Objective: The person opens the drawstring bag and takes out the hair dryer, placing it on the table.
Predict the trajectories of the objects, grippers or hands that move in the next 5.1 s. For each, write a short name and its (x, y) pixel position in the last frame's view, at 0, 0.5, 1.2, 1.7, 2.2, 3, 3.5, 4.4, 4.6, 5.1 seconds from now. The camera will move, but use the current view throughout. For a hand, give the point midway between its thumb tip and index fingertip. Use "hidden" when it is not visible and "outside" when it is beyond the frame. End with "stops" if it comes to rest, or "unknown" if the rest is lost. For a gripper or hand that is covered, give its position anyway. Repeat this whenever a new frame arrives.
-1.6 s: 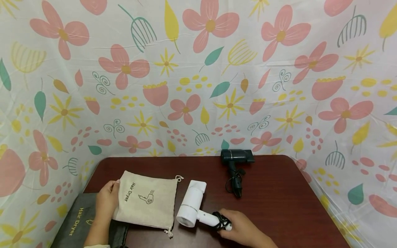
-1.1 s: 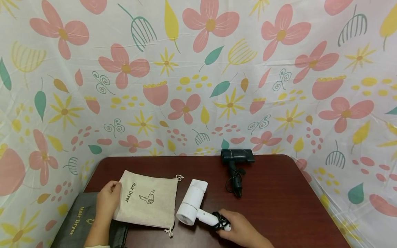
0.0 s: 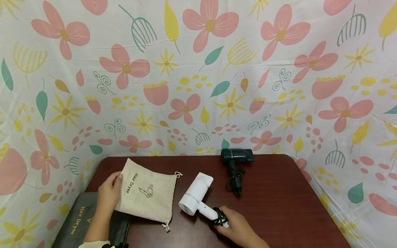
beige drawstring bag: (146, 193) (143, 190) (139, 185) (133, 183) (126, 181) (117, 182) (114, 184) (114, 188) stops
white hair dryer: (200, 203) (201, 201) (202, 199) (203, 197) (204, 195) stops
left hand: (127, 173) (125, 169) (122, 163) (118, 161) (112, 160) (100, 161) (94, 165) (89, 175) (90, 178) (91, 183)
right hand: (221, 220) (222, 219) (222, 217) (221, 215) stops

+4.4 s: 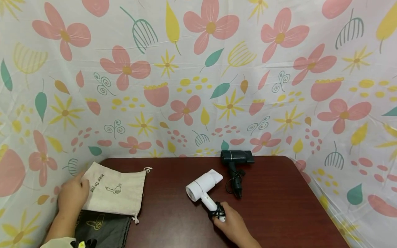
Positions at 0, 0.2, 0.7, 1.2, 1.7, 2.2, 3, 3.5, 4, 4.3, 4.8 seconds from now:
left hand: (88, 176) (90, 179) (90, 184) (88, 190) (91, 198) (108, 203) (128, 205) (129, 207) (131, 204) (131, 202) (132, 198)
right hand: (221, 213) (221, 213) (221, 214) (220, 214) (219, 214) (219, 215) (218, 215) (214, 210) (212, 210) (211, 208) (210, 206)

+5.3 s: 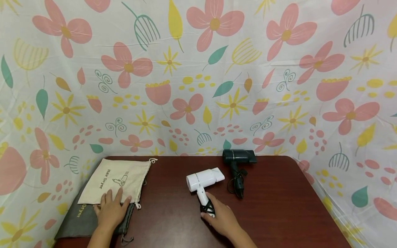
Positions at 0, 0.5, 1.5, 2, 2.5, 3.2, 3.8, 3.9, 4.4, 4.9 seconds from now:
white hair dryer: (202, 187) (203, 184) (203, 176) (202, 172) (202, 170) (203, 167) stops
dark gray drawstring bag: (97, 211) (98, 209) hidden hidden (99, 204) stops
right hand: (210, 203) (210, 199) (208, 191) (208, 186) (208, 183) (208, 179) (208, 175) stops

